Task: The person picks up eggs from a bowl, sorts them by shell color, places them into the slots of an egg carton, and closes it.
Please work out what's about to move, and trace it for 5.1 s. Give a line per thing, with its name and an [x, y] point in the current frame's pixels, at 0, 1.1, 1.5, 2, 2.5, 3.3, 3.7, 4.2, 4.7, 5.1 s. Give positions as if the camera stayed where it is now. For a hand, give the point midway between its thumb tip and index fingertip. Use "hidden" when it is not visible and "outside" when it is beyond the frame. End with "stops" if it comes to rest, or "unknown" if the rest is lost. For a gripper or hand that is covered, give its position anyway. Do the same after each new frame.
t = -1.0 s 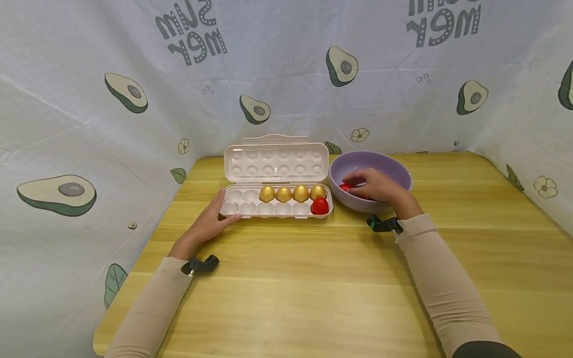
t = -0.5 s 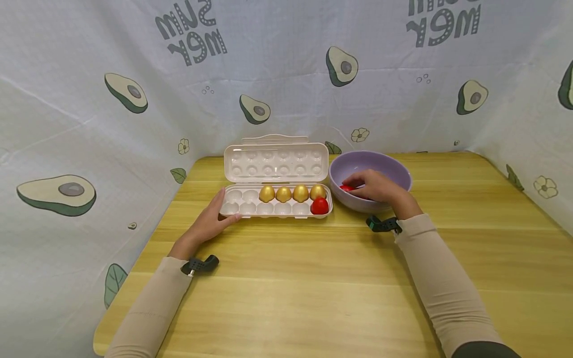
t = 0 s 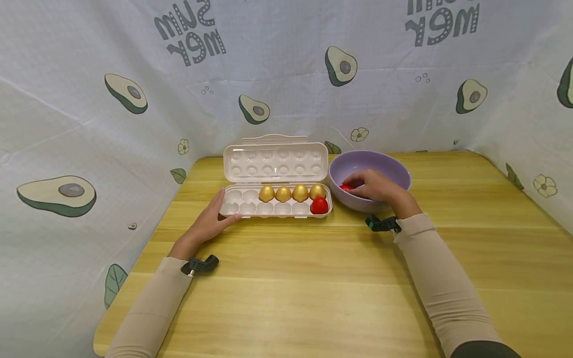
red egg: [346, 188] [346, 187] [346, 187] [346, 186] [345, 184] [344, 177] [342, 175] [335, 174] [326, 177] [320, 180]
right hand: [358, 190] [357, 190] [357, 189] [357, 188] [356, 186] [356, 177] [354, 174] [346, 172] [338, 175] [331, 179]

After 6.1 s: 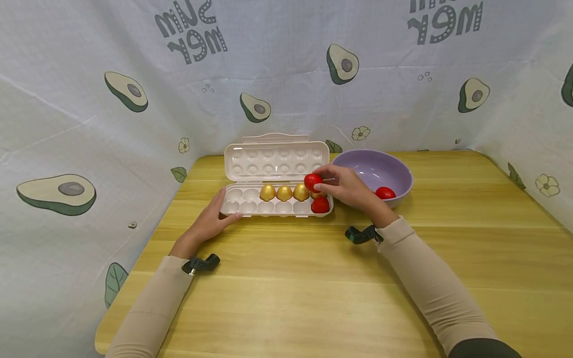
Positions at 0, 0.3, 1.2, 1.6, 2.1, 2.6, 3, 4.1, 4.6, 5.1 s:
red egg: [313, 182] [311, 184] [305, 193] [304, 198] [303, 202] stops
right hand: [324, 181] [322, 183] [314, 193] [313, 198] [313, 202] [314, 204] [315, 204] [323, 192] [336, 181] [350, 178]

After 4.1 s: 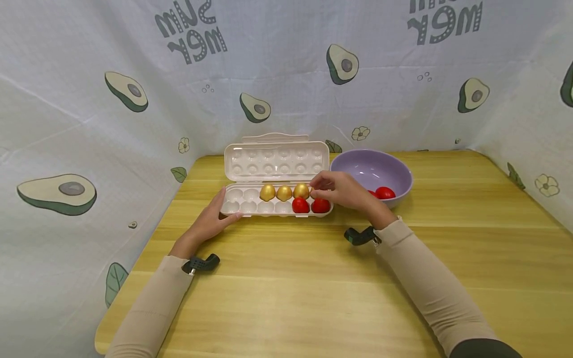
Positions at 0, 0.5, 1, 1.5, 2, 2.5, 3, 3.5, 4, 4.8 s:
right hand: [323, 192] [336, 182] [350, 178] [360, 179] [369, 183] [373, 187] [373, 190] [370, 193] stops

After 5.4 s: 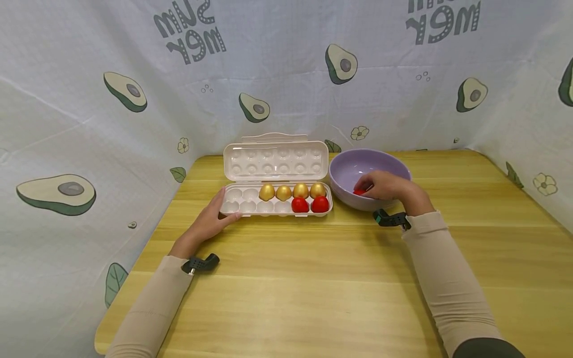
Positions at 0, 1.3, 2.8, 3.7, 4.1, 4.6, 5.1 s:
red egg: [360, 192] [357, 185] [348, 177] [340, 171] [337, 171] [332, 172] [325, 174]
right hand: [369, 196] [365, 187] [357, 175] [349, 170] [346, 170] [340, 172] [334, 173]

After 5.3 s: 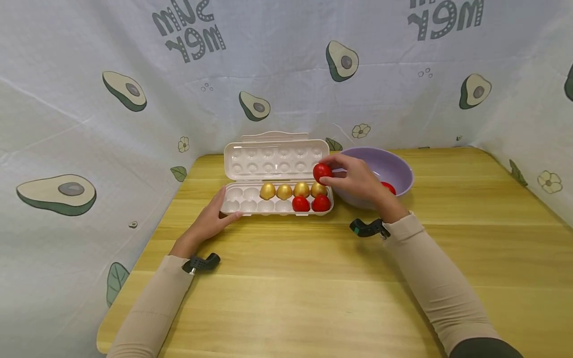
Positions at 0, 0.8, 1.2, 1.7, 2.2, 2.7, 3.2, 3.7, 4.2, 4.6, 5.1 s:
red egg: [322, 173] [304, 169] [297, 168] [295, 172] [292, 176] [289, 180] [287, 184] [286, 189] [286, 191] [286, 193] [286, 197]
right hand: [332, 173] [313, 168] [306, 166] [303, 171] [299, 175] [296, 180] [295, 183] [294, 188] [294, 191] [293, 193] [294, 198]

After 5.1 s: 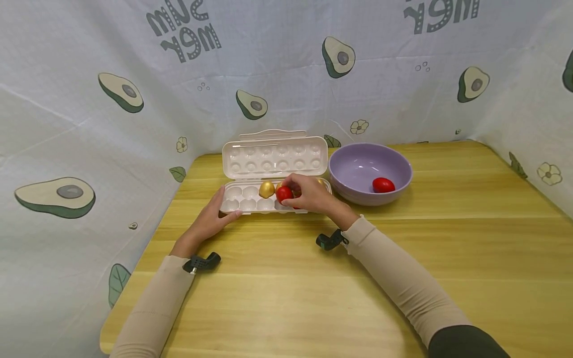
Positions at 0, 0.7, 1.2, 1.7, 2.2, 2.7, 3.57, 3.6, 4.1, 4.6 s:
right hand: [292, 196] [294, 200] [295, 199] [296, 194] [302, 187] [311, 181] [332, 171] [333, 171] [345, 167] [357, 164]

